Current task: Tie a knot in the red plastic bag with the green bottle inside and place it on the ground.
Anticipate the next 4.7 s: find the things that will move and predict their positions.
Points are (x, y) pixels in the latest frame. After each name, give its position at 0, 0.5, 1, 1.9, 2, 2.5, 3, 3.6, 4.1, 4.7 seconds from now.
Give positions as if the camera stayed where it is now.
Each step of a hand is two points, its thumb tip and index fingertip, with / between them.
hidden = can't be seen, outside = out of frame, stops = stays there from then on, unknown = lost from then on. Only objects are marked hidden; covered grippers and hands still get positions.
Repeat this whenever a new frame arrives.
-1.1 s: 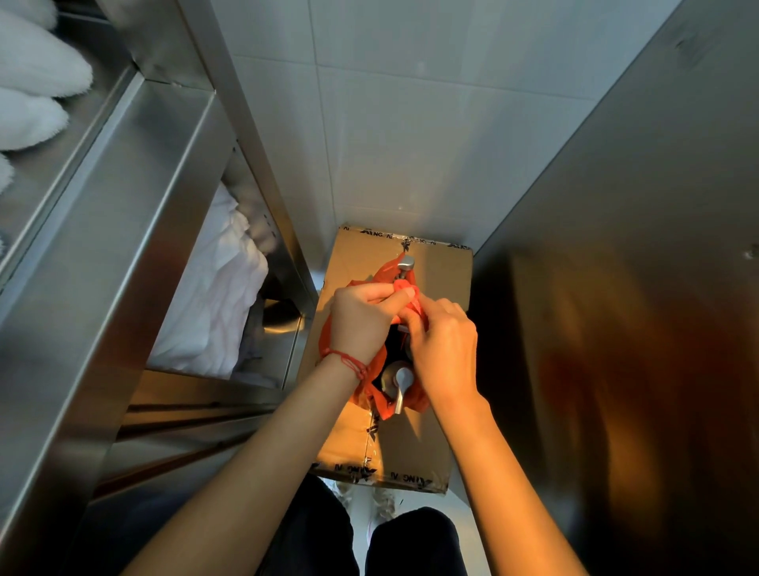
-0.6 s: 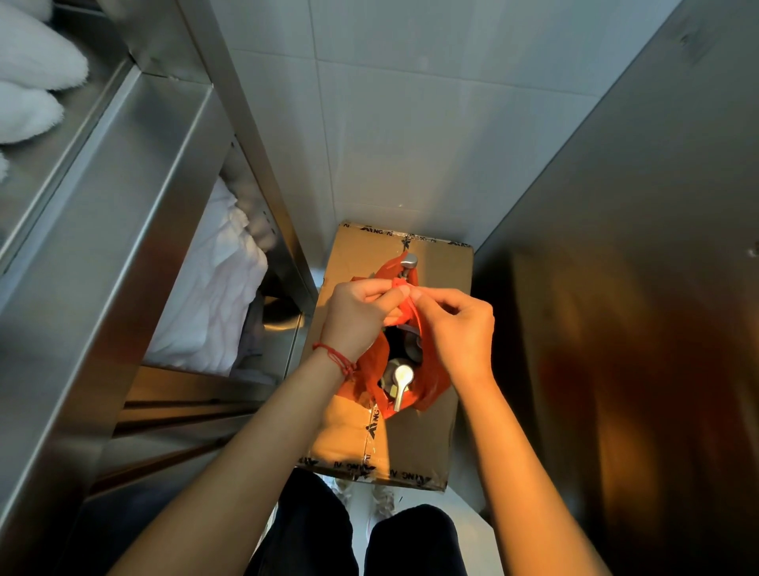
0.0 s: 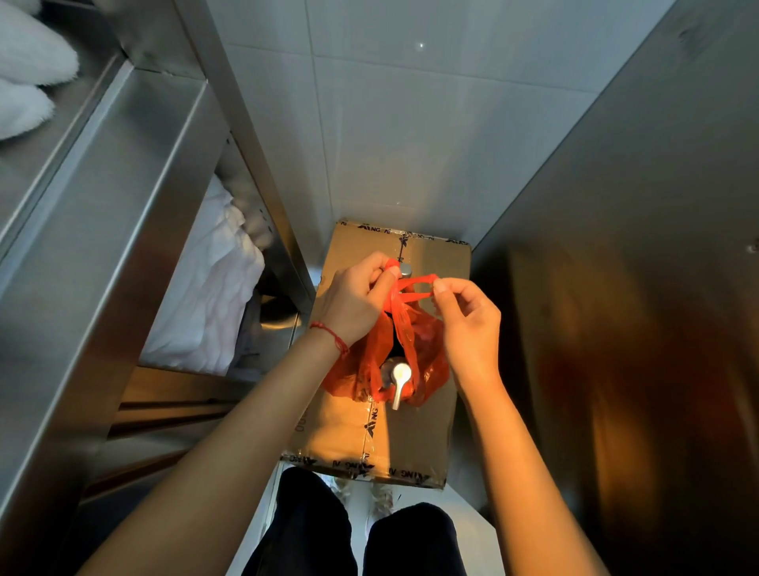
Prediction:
red plastic bag with pump bottles: (389, 344) (374, 347) (377, 348) (389, 345) (387, 348) (391, 341) (412, 355) (410, 384) (405, 479) outside
left hand: (396, 262)/(395, 278) (375, 270)/(386, 281) (380, 275)/(392, 283) (333, 295)/(343, 295) (320, 306)/(326, 307) (361, 287)/(369, 282) (426, 299)/(432, 285) (442, 301)/(457, 294) (407, 350)/(427, 362) outside
right hand: (436, 282)/(428, 284) (384, 314)/(388, 313) (383, 316)/(388, 326) (470, 306)/(457, 308) (479, 319)/(471, 320) (486, 293)/(477, 301) (436, 289)/(435, 289) (433, 339)/(432, 313) (405, 393)/(398, 413) outside

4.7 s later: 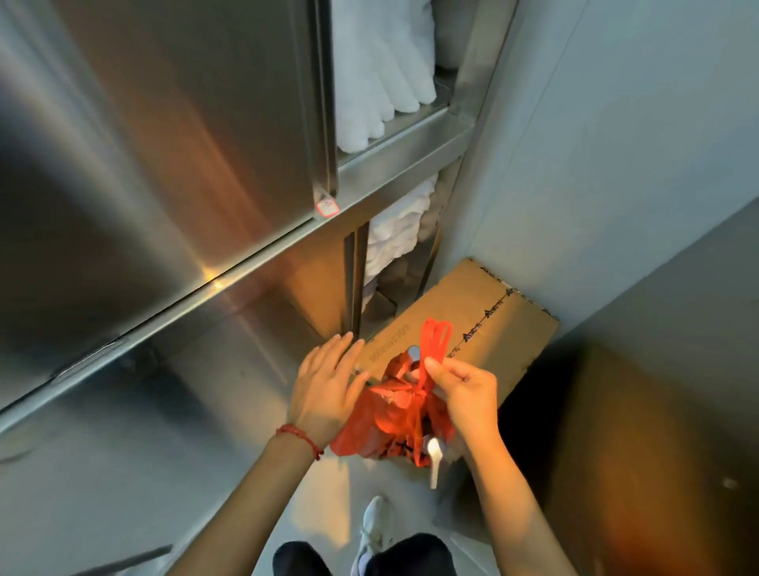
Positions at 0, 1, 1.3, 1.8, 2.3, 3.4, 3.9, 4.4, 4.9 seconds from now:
red plastic bag with pump bottles: (396, 412) outside outside outside hidden hidden hidden hidden outside
left hand: (364, 374)/(357, 348) outside outside unknown
right hand: (422, 360)/(415, 368) outside outside outside unknown

